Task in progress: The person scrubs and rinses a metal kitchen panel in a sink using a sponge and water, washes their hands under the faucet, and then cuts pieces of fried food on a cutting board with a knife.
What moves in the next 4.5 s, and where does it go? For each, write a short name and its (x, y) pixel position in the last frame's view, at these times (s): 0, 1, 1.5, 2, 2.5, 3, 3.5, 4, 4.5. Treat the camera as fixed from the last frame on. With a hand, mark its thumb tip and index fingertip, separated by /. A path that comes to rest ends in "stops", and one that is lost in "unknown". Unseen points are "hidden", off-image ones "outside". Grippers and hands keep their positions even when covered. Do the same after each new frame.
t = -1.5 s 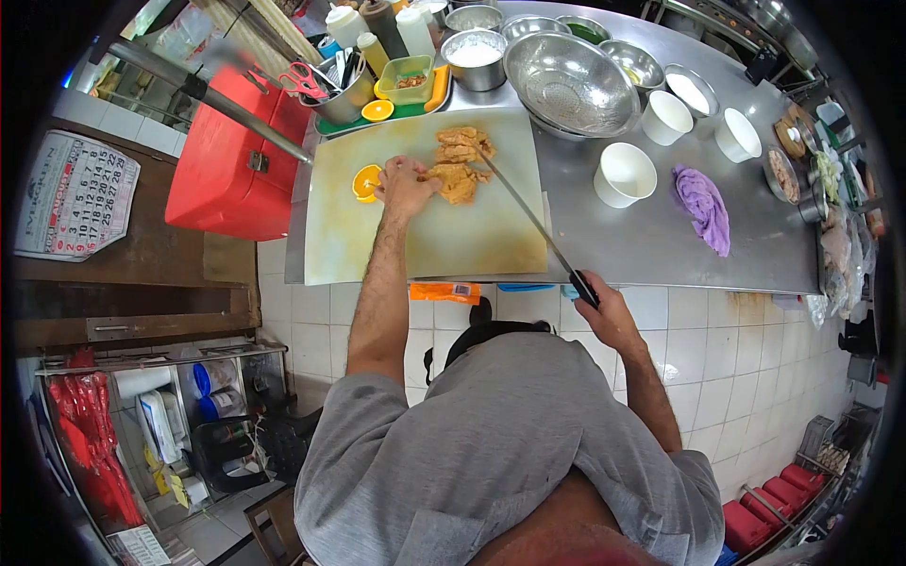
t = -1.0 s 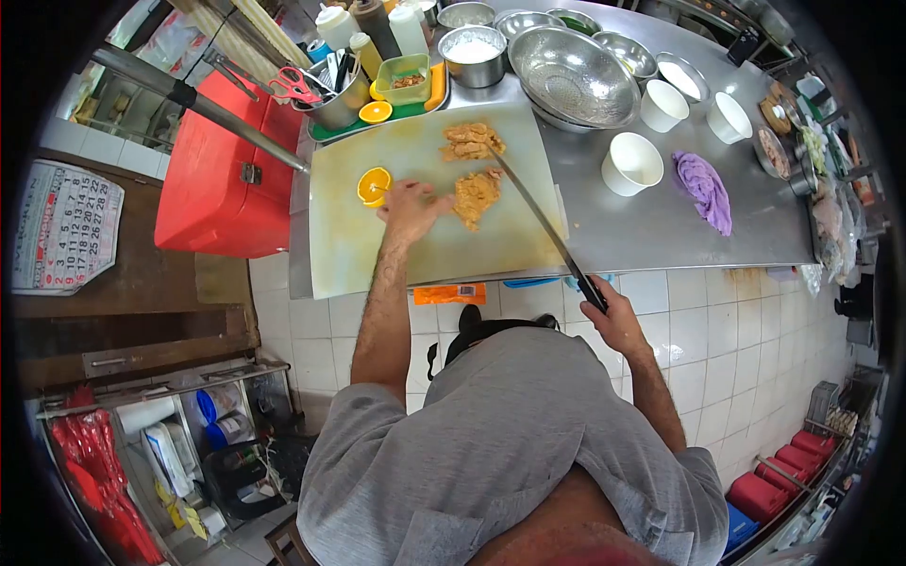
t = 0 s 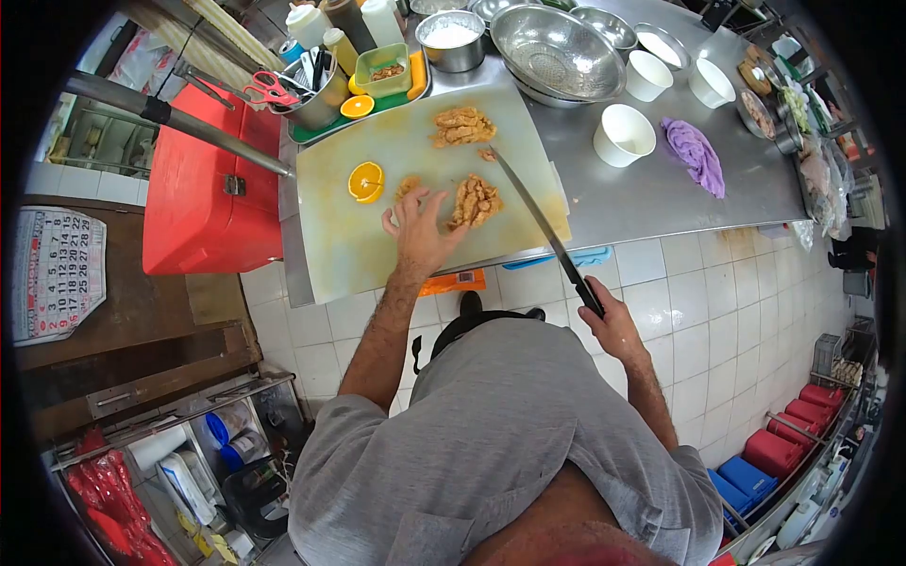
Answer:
large black-handled knife: (549, 235) (512, 234) (495, 219) (488, 209) (491, 229) (476, 217) (475, 216) (542, 231) (534, 265)
left hand: (461, 230)/(446, 194) (472, 212)/(460, 191) (472, 210)/(458, 192) (472, 207)/(456, 189) (462, 213)/(450, 196) (463, 212)/(450, 197) (461, 212)/(450, 197) (473, 201)/(446, 183) (493, 188)/(459, 168)
right hand: (583, 312)/(588, 281) (564, 321)/(559, 279) (547, 297)/(531, 256) (530, 275)/(523, 232) (547, 310)/(536, 268) (527, 284)/(508, 244) (524, 285)/(512, 244) (568, 299)/(570, 250) (564, 316)/(564, 272)

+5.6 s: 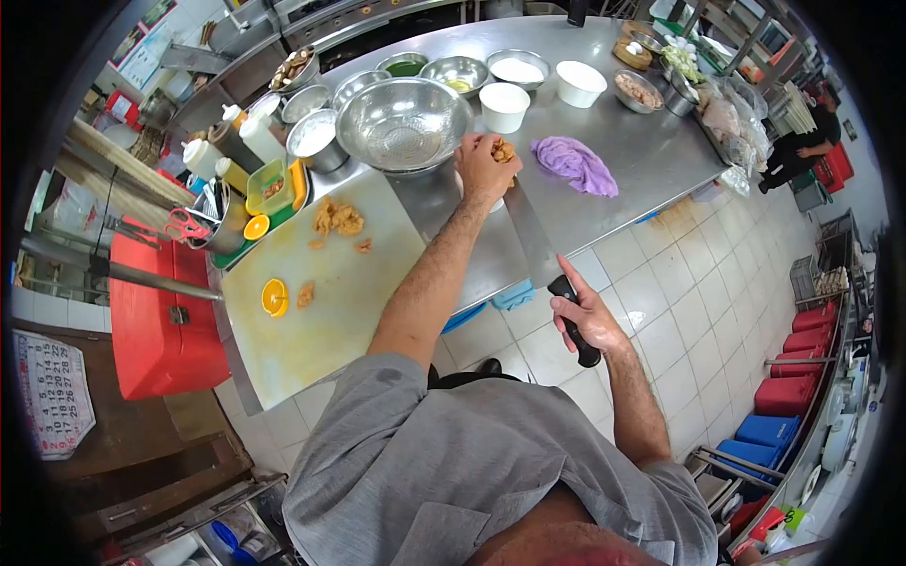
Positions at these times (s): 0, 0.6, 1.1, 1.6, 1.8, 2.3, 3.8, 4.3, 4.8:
large black-handled knife: (539, 252) (621, 213) (637, 111) (673, 145) (677, 165) (688, 201) (434, 309) (427, 315) (447, 322)
wide white paper bowl: (580, 82) (580, 82) (580, 82) (584, 78) (575, 84) (606, 142) (459, 231) stops
fried chicken cutlet: (500, 150) (587, 110) (602, 59) (585, 80) (576, 86) (610, 149) (461, 235) stops
left hand: (516, 163)/(498, 141) (597, 124)/(583, 102) (609, 67)/(596, 56) (576, 75)/(560, 68) (568, 87)/(559, 92) (581, 151)/(581, 162) (310, 255)/(306, 242) (351, 256)/(344, 246) (377, 257)/(373, 253)
right hand: (554, 303)/(561, 259) (629, 250)/(633, 217) (647, 131)/(647, 122) (686, 174)/(686, 161) (691, 198)/(690, 180) (703, 258)/(705, 219) (475, 360)/(465, 312) (468, 360)/(455, 314) (489, 373)/(475, 321)

